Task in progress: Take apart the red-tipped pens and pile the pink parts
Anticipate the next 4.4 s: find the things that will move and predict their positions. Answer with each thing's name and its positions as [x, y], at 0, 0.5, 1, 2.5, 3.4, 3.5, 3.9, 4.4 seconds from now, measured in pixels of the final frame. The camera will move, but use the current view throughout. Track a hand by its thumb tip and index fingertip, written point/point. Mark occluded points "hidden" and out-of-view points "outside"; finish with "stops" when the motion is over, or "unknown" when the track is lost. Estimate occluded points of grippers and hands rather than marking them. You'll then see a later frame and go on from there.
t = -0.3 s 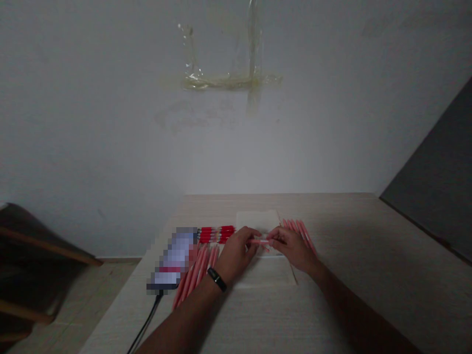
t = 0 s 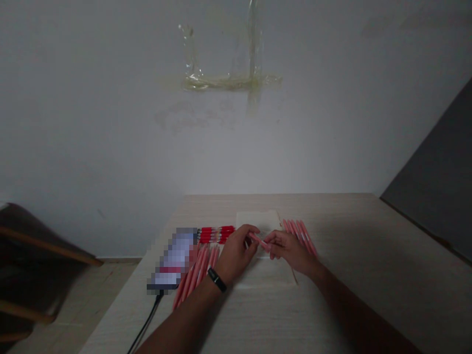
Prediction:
pink pen upper barrel: [257, 238] [257, 241] [254, 240] [249, 247] stops
left hand: [256, 243]/[259, 233] [253, 245]/[256, 242] [248, 247]/[252, 243] [239, 226]/[238, 232] [234, 224]/[237, 227] [232, 226]/[237, 223] [235, 228]/[237, 223] [236, 222]/[233, 234]
right hand: [266, 246]/[265, 246] [269, 241]/[272, 242] [271, 241]/[273, 241] [286, 230]/[294, 239] [289, 224]/[300, 240] [289, 224]/[299, 238] [289, 224]/[297, 238] [292, 223]/[300, 234]

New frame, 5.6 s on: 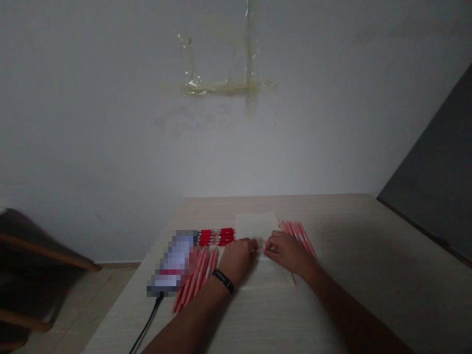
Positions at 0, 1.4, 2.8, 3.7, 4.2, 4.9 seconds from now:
left hand: [255, 251]/[257, 253] [254, 247]/[255, 249] [251, 246]/[247, 242] [256, 249]/[260, 246] [252, 247]/[253, 246] [251, 245]/[255, 239]
right hand: [267, 251]/[268, 253] [270, 246]/[267, 247] [269, 245]/[268, 245] [272, 243]/[264, 236] [273, 243]/[268, 240] [275, 246]/[275, 248]

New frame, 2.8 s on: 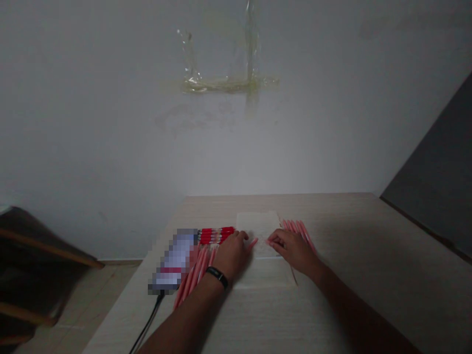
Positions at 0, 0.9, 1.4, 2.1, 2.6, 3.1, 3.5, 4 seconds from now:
left hand: [252, 245]/[248, 241] [257, 248]/[261, 245] [253, 246]/[254, 245] [252, 244]/[256, 238] [258, 245]/[255, 246] [256, 243]/[255, 244] [261, 259]/[264, 253] [258, 255]/[261, 256]
right hand: [270, 244]/[270, 244] [273, 242]/[265, 235] [275, 242]/[269, 239] [277, 245]/[276, 248] [282, 253]/[281, 255] [284, 261]/[282, 260] [286, 262]/[282, 260] [279, 248]/[279, 248]

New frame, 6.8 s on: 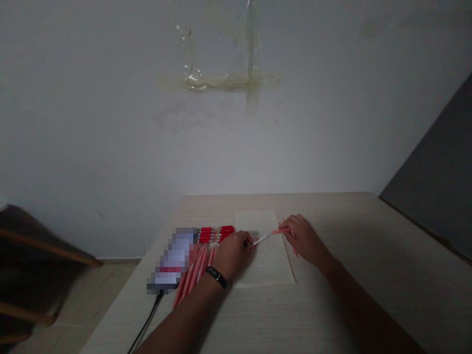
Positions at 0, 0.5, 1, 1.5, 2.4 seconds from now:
pink pen lower barrel: [281, 231] [279, 234] [268, 246] [268, 243] [273, 239]
right hand: [285, 232]/[281, 231] [284, 234]/[279, 233] [271, 248]/[268, 249] [272, 246]/[266, 245] [278, 241]/[272, 242]

